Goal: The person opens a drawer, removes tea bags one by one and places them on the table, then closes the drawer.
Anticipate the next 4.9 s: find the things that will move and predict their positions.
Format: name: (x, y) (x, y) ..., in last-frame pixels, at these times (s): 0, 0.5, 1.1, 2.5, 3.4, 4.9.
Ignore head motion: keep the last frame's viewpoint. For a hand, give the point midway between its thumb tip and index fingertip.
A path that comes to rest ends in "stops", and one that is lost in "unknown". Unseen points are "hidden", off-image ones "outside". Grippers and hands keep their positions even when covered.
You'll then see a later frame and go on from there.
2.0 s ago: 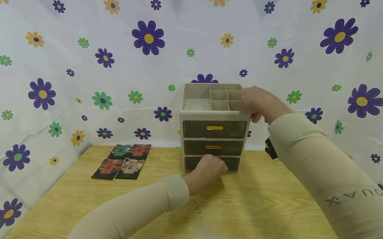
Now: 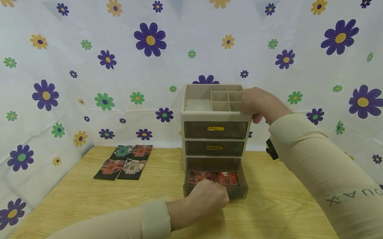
salmon-red and black tea bag: (202, 177) (202, 177) hidden (205, 180) (201, 168) (96, 203)
left hand: (208, 189) (207, 192) (207, 184) (198, 175) (194, 161) (107, 187)

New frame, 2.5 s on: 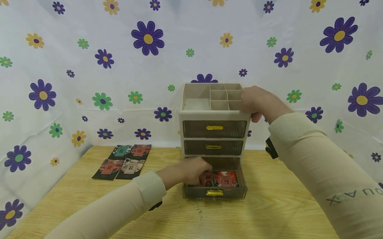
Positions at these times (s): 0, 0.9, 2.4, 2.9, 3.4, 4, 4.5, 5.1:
salmon-red and black tea bag: (204, 179) (199, 168) (94, 204) (97, 205) (96, 201) (97, 194) (95, 193) (93, 191)
left hand: (197, 174) (193, 160) (105, 187) (105, 194) (98, 197) (98, 191) unknown

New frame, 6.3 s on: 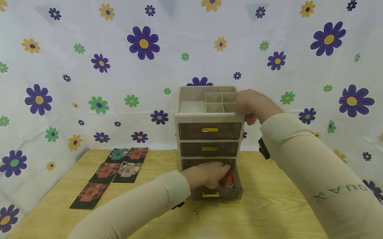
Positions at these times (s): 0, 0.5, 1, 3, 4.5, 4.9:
bright red and black tea bag: (226, 181) (225, 180) (211, 165) (120, 200) (115, 195) (115, 195)
left hand: (216, 174) (216, 173) (203, 156) (128, 210) (197, 194) (195, 192)

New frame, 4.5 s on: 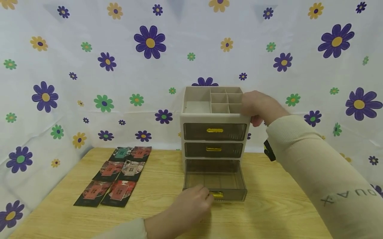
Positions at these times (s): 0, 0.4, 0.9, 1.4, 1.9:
translucent gray drawer with gold handle: (214, 185) (214, 183) (215, 176) (213, 166) (212, 166)
left hand: (201, 194) (199, 192) (204, 183) (202, 166) (203, 167)

